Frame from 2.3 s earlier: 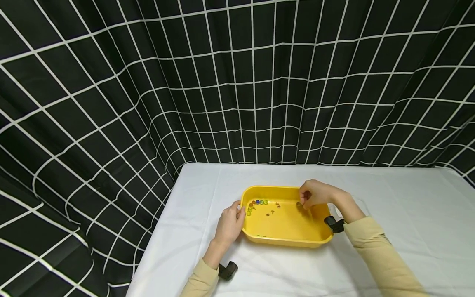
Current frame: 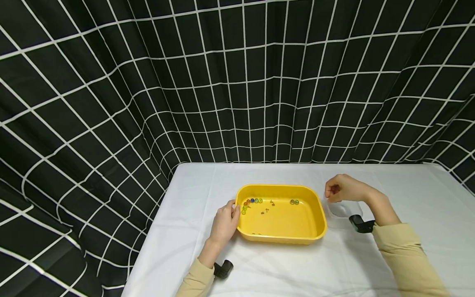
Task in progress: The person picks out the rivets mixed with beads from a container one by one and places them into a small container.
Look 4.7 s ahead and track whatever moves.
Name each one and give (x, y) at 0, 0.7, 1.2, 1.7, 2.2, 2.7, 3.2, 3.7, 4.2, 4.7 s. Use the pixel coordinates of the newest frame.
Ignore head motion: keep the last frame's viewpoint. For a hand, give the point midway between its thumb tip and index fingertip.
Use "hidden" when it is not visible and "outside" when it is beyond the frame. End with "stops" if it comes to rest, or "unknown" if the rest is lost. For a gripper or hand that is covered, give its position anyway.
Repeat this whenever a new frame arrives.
right hand: (334, 200) (340, 203) (341, 204) (339, 204) (334, 200) (324, 200) (317, 199) (307, 200) (299, 201) (292, 202)

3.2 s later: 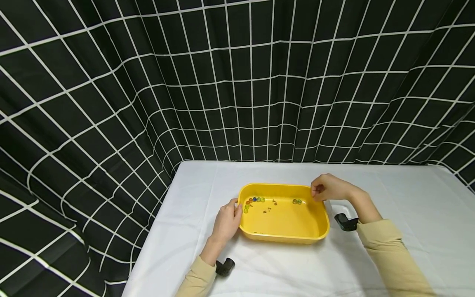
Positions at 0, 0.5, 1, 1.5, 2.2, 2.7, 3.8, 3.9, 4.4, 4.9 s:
right hand: (320, 199) (311, 200) (302, 201) (295, 202) (286, 204) (282, 205) (280, 208) stops

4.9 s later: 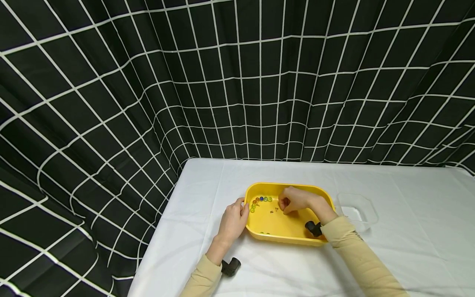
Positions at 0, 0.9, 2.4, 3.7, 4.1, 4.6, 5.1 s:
small metal rivet: (283, 209) (284, 211) (296, 209) (312, 204) (316, 202) (323, 200) (331, 200)
right hand: (289, 211) (290, 213) (303, 207) (318, 203) (323, 202) (330, 202) (338, 202)

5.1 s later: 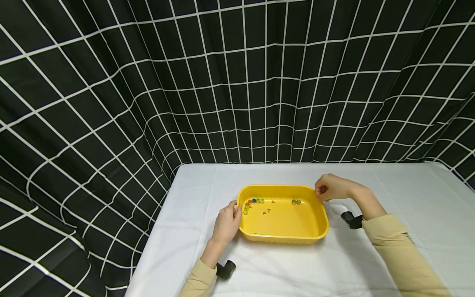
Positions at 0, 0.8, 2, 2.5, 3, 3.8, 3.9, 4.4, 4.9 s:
small metal rivet: (318, 198) (328, 200) (334, 204) hidden hidden hidden hidden hidden hidden
right hand: (325, 199) (334, 200) (340, 204) (338, 199) (329, 198) (313, 198) (311, 198) (302, 202) (295, 205)

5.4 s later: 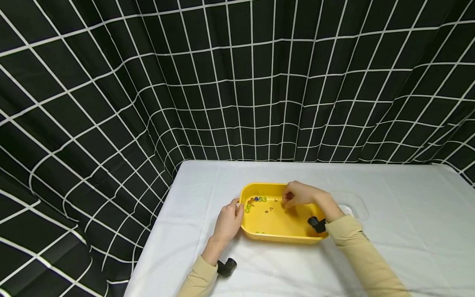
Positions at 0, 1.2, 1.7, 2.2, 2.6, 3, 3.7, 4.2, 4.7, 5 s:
small metal rivet: (271, 209) (271, 209) (271, 209) (271, 209) (271, 210) (272, 211) (277, 211) (282, 210) (285, 207) (289, 206)
right hand: (291, 206) (278, 207) (276, 209) (276, 210) (277, 211) (279, 212) (283, 212) (288, 209) (294, 206) (297, 206)

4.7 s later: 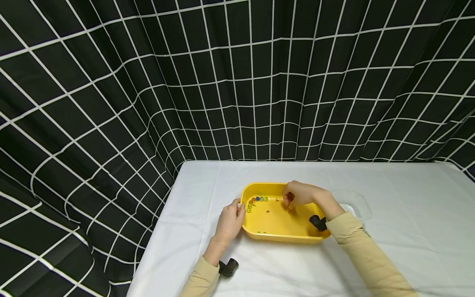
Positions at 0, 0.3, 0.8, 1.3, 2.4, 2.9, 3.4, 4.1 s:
small metal rivet: (286, 207) (290, 206) (296, 205) (302, 203) (311, 201) (321, 199) (328, 200) (335, 201)
right hand: (295, 206) (298, 205) (303, 204) (309, 203) (317, 201) (327, 199) (335, 201) (343, 202)

